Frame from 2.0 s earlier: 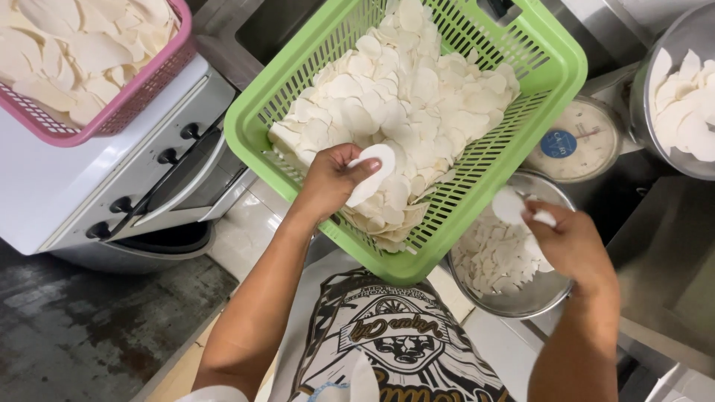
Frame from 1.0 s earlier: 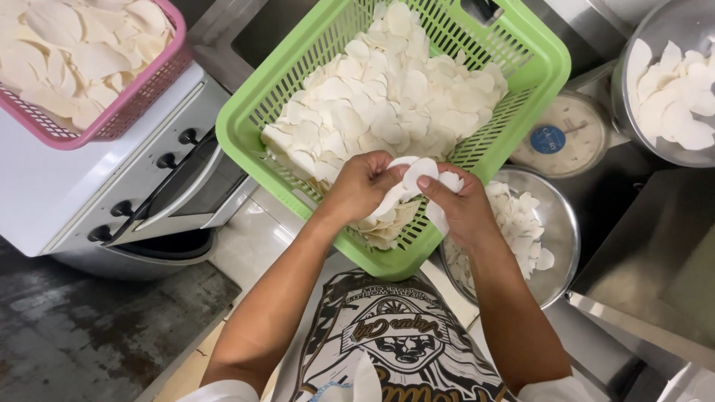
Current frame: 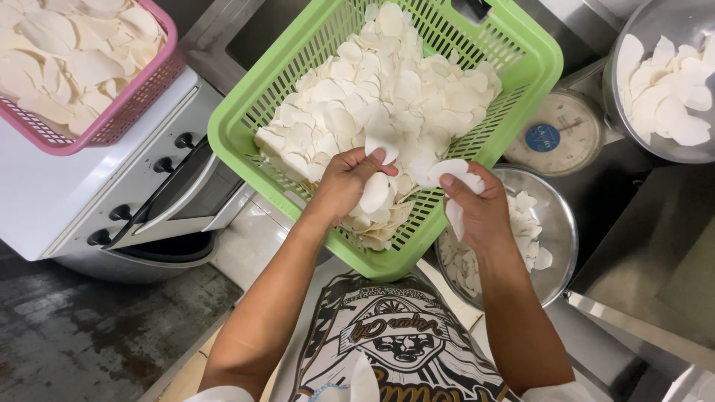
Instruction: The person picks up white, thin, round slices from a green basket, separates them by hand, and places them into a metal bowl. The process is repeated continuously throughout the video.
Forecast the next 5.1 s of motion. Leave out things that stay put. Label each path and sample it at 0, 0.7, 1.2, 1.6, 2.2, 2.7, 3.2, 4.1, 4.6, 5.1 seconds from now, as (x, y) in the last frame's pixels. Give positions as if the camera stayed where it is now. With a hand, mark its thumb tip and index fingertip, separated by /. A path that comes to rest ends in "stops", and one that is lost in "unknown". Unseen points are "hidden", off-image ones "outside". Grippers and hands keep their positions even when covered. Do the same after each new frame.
bunch of thin white slices: (454, 183) (574, 230) (707, 102) (676, 81) hidden hidden hidden hidden hidden hidden
small stack of round white slices: (378, 173) (371, 165) (400, 177) (399, 183) (425, 197) (439, 200) (482, 168) (600, 156) (673, 148) hidden
left hand: (383, 153)/(393, 169) (378, 164)/(377, 165) (402, 168)/(406, 172) (399, 177)/(406, 177) (423, 194)/(425, 178) (433, 194)/(444, 176) (471, 188)/(460, 151) (370, 193)/(362, 165) (333, 167)/(337, 158) (306, 161)/(317, 150)
right hand: (441, 176)/(449, 169) (571, 219)/(571, 209) outside (590, 127)/(583, 118) (454, 193)/(456, 189) (445, 197)/(452, 184) (494, 156)/(501, 150) (461, 235)/(466, 215) (664, 156)/(672, 164) (385, 192)/(396, 171)

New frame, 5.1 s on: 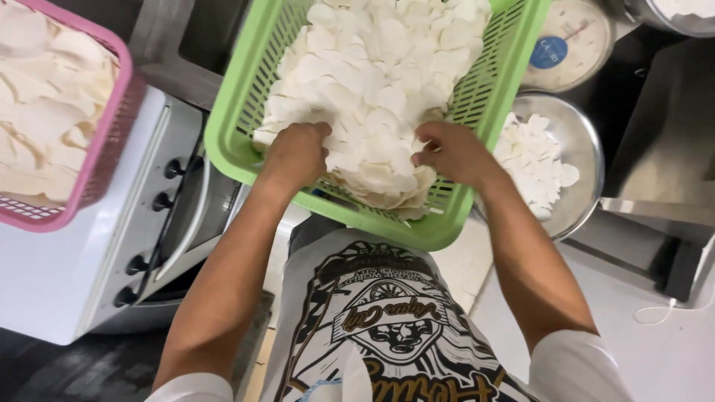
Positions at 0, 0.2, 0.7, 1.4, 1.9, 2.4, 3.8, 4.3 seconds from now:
handful of round white slices: hidden hidden (387, 180) (382, 167) (380, 126) (378, 124) (372, 112) (347, 84)
left hand: (322, 151)/(329, 136) (321, 157)/(327, 142) (366, 177)/(382, 160) (371, 162)/(373, 165) (372, 95)/(374, 95) (375, 114)/(383, 99) (363, 95)/(362, 89) (352, 84)/(327, 95)
right hand: (418, 159)/(421, 133) (375, 197)/(394, 151) (388, 203)/(381, 159) (373, 192)/(374, 159) (397, 134)/(396, 115) (397, 120)/(394, 116) (390, 128)/(394, 114) (398, 121)/(413, 121)

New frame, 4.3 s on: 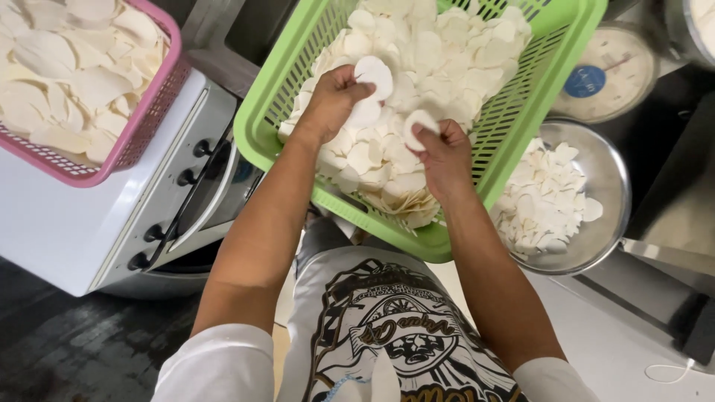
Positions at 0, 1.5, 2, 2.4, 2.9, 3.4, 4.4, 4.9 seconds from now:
handful of round white slices: (372, 85) (397, 131) (416, 126) (404, 131) (420, 128) (423, 145) (426, 122) (434, 130)
left hand: (377, 86)/(351, 93) (405, 105)/(404, 118) (410, 119)/(414, 122) (410, 100)/(409, 117) (402, 113)/(408, 108) (423, 142)/(425, 135) (408, 123)/(416, 122) (409, 124)/(423, 99)
right hand: (417, 127)/(431, 129) (390, 135)/(406, 105) (421, 126)/(437, 106) (423, 123)/(428, 118) (450, 131)/(459, 117) (447, 127)/(444, 123) (485, 109)/(471, 110) (459, 124)/(463, 119)

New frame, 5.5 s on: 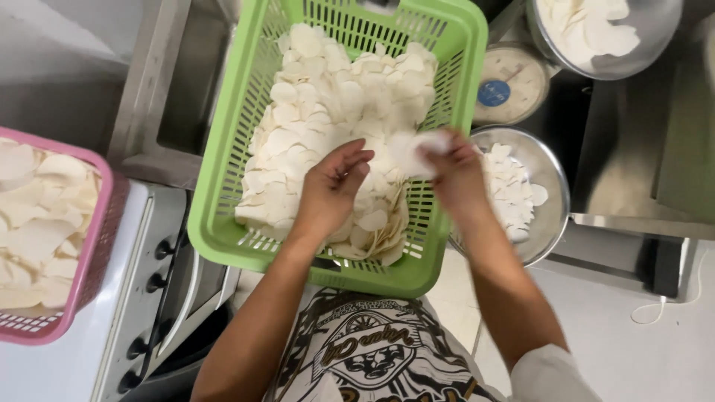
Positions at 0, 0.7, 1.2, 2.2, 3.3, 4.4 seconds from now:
small oval white slice: hidden hidden (362, 189) hidden (415, 159) hidden
left hand: (365, 169)/(364, 143) (322, 196)/(328, 186) (346, 180)/(354, 173) (334, 183)/(337, 177) (297, 187)/(299, 175) (293, 165)/(291, 140)
right hand: (421, 149)/(435, 141) (366, 203)/(361, 183) (368, 190)/(371, 182) (366, 197)/(373, 197) (414, 170)/(416, 167) (327, 205)/(327, 186)

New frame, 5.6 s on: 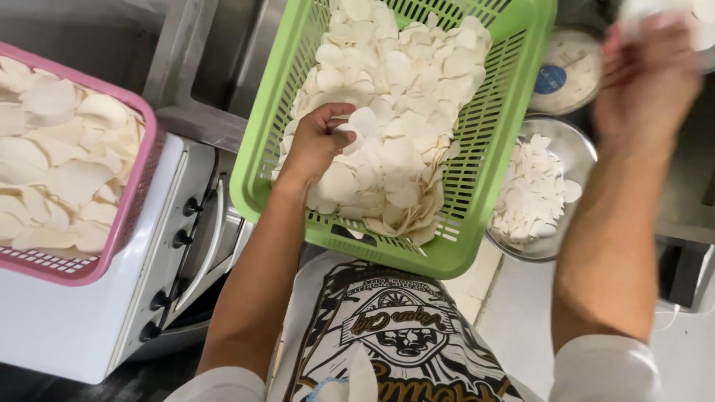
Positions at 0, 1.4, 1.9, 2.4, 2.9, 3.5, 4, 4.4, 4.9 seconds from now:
clump of thin white slices: (357, 127) (397, 149) (384, 144) (369, 138) (352, 128) (361, 137) (360, 154) (408, 153) (440, 166)
left hand: (351, 137)/(353, 112) (382, 150)/(379, 149) (370, 142)/(368, 129) (371, 138)/(369, 129) (364, 127)/(353, 129) (365, 132)/(350, 139) (363, 145)/(358, 144) (413, 154)/(409, 142) (442, 158)/(444, 153)
right hand: (630, 32)/(642, 35) (403, 143)/(405, 139) (404, 141)/(404, 141) (377, 161)/(382, 160) (591, 57)/(595, 79) (563, 91)/(564, 92) (676, 6)/(675, 7) (632, 127)/(640, 115) (465, 166)/(463, 160)

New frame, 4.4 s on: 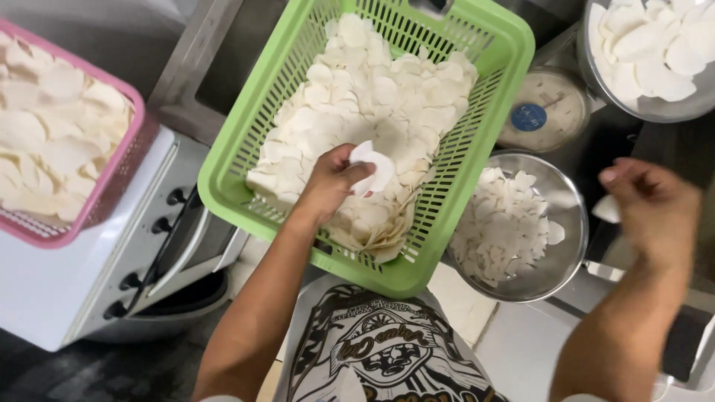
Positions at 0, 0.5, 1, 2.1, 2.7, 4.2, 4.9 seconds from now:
clump of thin white slices: (372, 169) (401, 185) (375, 173) hidden hidden hidden hidden
thin white slice: hidden hidden hidden hidden hidden (354, 160) (343, 133)
left hand: (375, 170)/(375, 159) (400, 177)/(405, 173) (376, 169)/(372, 170) (329, 157)/(331, 141) (335, 168)/(337, 155) (356, 146)/(357, 153) (334, 154)/(347, 132)
right hand: (602, 173)/(612, 162) (427, 189)/(427, 183) (421, 176)/(419, 174) unknown

